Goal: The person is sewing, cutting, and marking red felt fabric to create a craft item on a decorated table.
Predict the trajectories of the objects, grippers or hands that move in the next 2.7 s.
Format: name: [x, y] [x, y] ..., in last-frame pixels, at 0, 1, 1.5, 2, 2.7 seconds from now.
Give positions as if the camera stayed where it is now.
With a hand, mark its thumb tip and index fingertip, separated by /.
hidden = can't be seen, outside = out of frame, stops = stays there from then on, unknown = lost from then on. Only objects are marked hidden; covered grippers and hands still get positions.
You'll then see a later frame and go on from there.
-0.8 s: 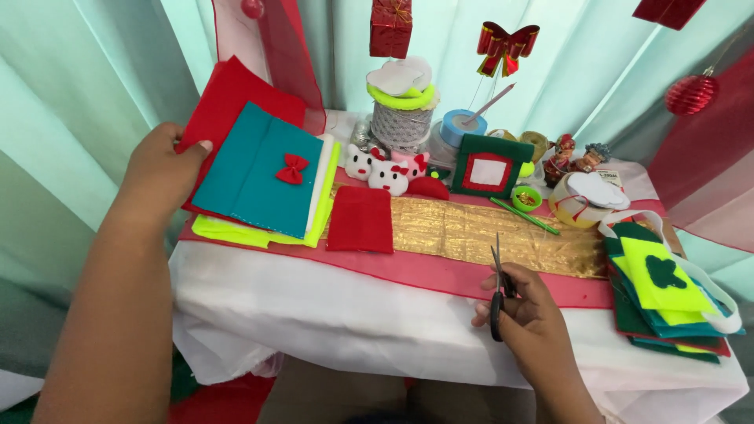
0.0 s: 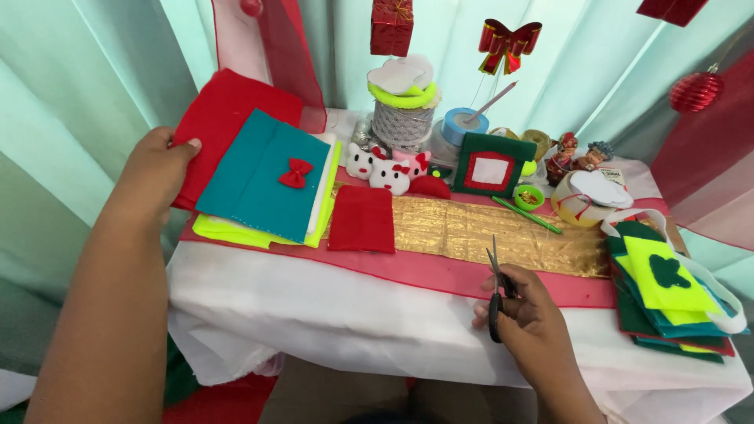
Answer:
large red felt sheet: [222, 120] [213, 67] [164, 44] [283, 160] [574, 319]
black-handled scissors: [496, 290] [491, 293] [490, 292] [517, 289] hidden
teal felt sheet with red bow: [264, 177] [245, 152] [259, 173] stops
teal felt scrap: hidden hidden [231, 61] [247, 146] [270, 263]
left hand: [199, 136]/[193, 142] [186, 87]/[172, 83] [87, 30]/[72, 27] [207, 207]/[192, 190] [451, 309]/[445, 289]
right hand: [481, 310]/[493, 275] [480, 314]/[487, 272] [483, 313]/[490, 272] [503, 296]/[506, 264] [658, 339]/[620, 279]

